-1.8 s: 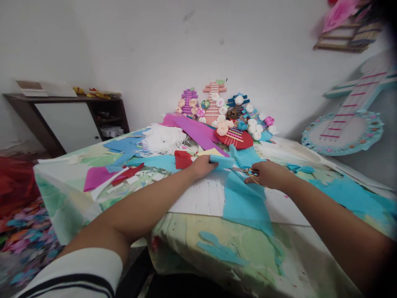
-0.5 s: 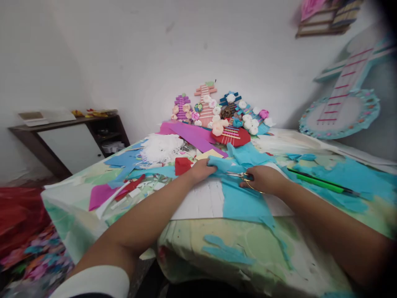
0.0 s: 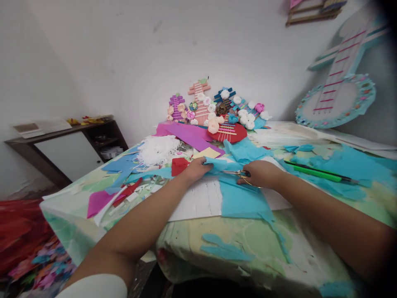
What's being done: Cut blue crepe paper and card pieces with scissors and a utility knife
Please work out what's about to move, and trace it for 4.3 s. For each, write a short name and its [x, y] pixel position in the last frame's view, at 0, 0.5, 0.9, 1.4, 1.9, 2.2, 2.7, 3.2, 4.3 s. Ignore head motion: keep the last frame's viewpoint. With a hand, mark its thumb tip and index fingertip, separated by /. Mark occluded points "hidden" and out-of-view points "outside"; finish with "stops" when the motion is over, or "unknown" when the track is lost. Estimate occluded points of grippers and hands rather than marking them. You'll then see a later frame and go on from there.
gold-handled scissors: [241, 173] [241, 174] [245, 168] [223, 153] [230, 154] [247, 161] [249, 154] [249, 156] [248, 162]
long blue crepe paper sheet: [239, 195] [240, 195] [240, 192] [240, 190] [243, 188] [242, 188] [245, 188] [244, 176] [247, 179]
left hand: [213, 166]/[214, 165] [214, 166]/[215, 165] [213, 164]/[215, 161] [216, 166]/[218, 162] [216, 172]/[212, 169] [213, 166]/[207, 168] [214, 169]/[206, 170] [213, 168]/[207, 170] [210, 167]/[214, 167]
right hand: [238, 182]/[247, 177] [239, 183]/[249, 178] [241, 175]/[251, 174] [218, 167]/[222, 160] [223, 160]/[229, 164] [238, 168]/[251, 167] [241, 151]/[247, 167] [234, 160]/[243, 164] [249, 178]/[256, 162]

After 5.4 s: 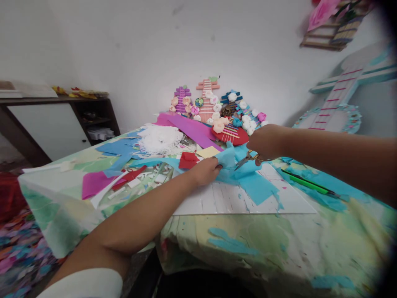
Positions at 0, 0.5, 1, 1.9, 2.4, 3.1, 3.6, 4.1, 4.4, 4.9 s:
gold-handled scissors: [249, 156] [252, 158] [257, 162] [258, 173] [258, 177] [259, 175] [255, 173] [257, 176] [261, 176] [251, 174]
long blue crepe paper sheet: [252, 182] [253, 183] [254, 185] [255, 190] [255, 191] [257, 194] stops
right hand: [259, 166]/[260, 153] [265, 166]/[267, 153] [263, 173]/[270, 160] [258, 185]/[268, 179] [258, 187]/[267, 183] [258, 186]/[265, 179] [253, 185]/[259, 176] [256, 187]/[262, 180] [258, 188]/[266, 183] [248, 185]/[255, 179]

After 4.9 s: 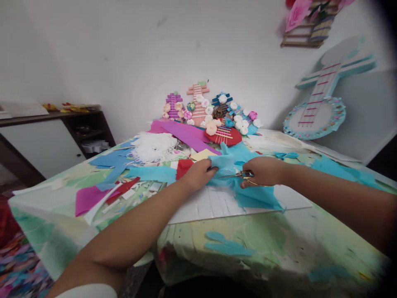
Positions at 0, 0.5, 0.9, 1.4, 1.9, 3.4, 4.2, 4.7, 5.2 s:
gold-handled scissors: [244, 174] [240, 173] [242, 175] [239, 174] [241, 176] [251, 173] [274, 137] outside outside
long blue crepe paper sheet: [252, 194] [251, 193] [254, 194] [254, 195] [254, 194] [227, 197] stops
small blue crepe paper piece: hidden hidden hidden hidden [223, 163] [216, 161] [264, 160] outside [371, 229]
left hand: [217, 170]/[219, 171] [218, 169]/[221, 168] [219, 170]/[222, 169] [219, 171]/[223, 167] [219, 170]/[222, 169] [216, 161]/[214, 162] [273, 163]/[270, 137] outside outside/[373, 216]
right hand: [242, 185]/[249, 178] [237, 185]/[245, 178] [242, 188]/[248, 178] [235, 186]/[244, 179] [236, 185]/[244, 184] [247, 179]/[254, 180] [267, 165]/[259, 155] outside outside

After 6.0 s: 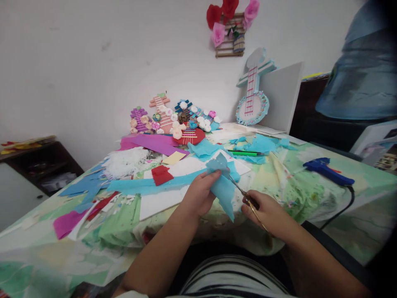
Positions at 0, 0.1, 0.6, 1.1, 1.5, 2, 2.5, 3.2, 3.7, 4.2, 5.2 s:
gold-handled scissors: [246, 195] [246, 196] [243, 195] [241, 197] [242, 200] [243, 204] [240, 206] [235, 207] [232, 208] [232, 213] [233, 220]
small blue crepe paper piece: [223, 184] [222, 182] [221, 183] [220, 186] [219, 189] [216, 197] [213, 203] [217, 210] [205, 208] [213, 218] [216, 229]
left hand: [223, 170]/[228, 171] [219, 169]/[224, 169] [217, 172]/[221, 170] [218, 176]/[220, 175] [219, 180]/[219, 183] [218, 185]/[217, 187] [217, 188]/[217, 190] [221, 196]/[219, 198] [206, 189]/[207, 198] [216, 198]/[216, 205] [225, 209]/[223, 217]
right hand: [241, 206]/[247, 208] [241, 207]/[248, 209] [239, 208]/[243, 209] [237, 208]/[247, 213] [239, 212]/[251, 216] [238, 215]/[251, 220] [237, 219]/[244, 222] [229, 219]/[236, 222] [226, 217]/[234, 223] [231, 224]/[230, 231] [241, 229]/[230, 240]

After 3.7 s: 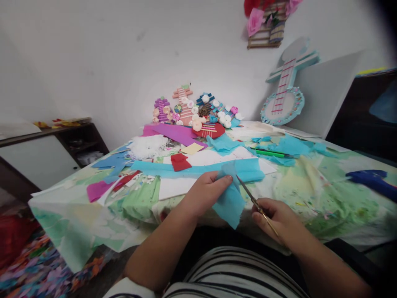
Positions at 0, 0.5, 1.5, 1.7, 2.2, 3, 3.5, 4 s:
gold-handled scissors: [256, 204] [259, 209] [261, 216] [260, 214] [261, 206] [238, 201] [229, 214] [225, 219]
small blue crepe paper piece: [230, 198] [239, 209] [242, 221] [241, 222] [241, 223] [179, 163] stops
left hand: [233, 178]/[231, 188] [244, 188]/[242, 197] [256, 202]/[251, 210] [255, 203]/[251, 211] [252, 198]/[244, 208] [175, 149]/[177, 150] [173, 149]/[174, 152] [170, 149]/[172, 150]
right hand: [249, 212]/[256, 221] [261, 219]/[253, 227] [273, 226]/[253, 237] [269, 227]/[249, 234] [264, 219]/[258, 228] [234, 219]/[240, 207] [235, 212]/[230, 211] [231, 212]/[228, 214]

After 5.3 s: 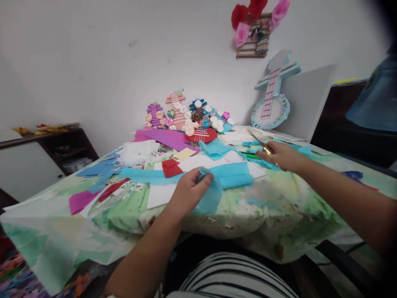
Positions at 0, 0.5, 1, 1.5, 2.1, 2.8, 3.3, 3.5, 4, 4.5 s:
gold-handled scissors: [264, 147] [240, 187] [241, 180] [293, 142] [230, 161] [231, 144] [239, 112] [245, 83] [236, 129] [213, 152]
long blue crepe paper sheet: [218, 174] [218, 174] [218, 174] [218, 174] [214, 172] [220, 161] [228, 152] [234, 145] [238, 169] [212, 169]
small blue crepe paper piece: [210, 192] [217, 194] [227, 214] [278, 151] hidden hidden hidden hidden hidden hidden
left hand: [211, 175]/[211, 179] [213, 181]/[216, 172] [227, 195]/[231, 183] [228, 198]/[224, 177] [193, 185]/[189, 176] [207, 165]/[202, 156] [193, 129]/[206, 138] [199, 137]/[218, 158] [196, 166]/[191, 166] [181, 163]/[181, 163]
right hand: [258, 153]/[267, 157] [225, 195]/[233, 192] [224, 192]/[231, 187] [281, 145]/[287, 150] [228, 172]/[234, 167] [230, 153]/[232, 150] unknown

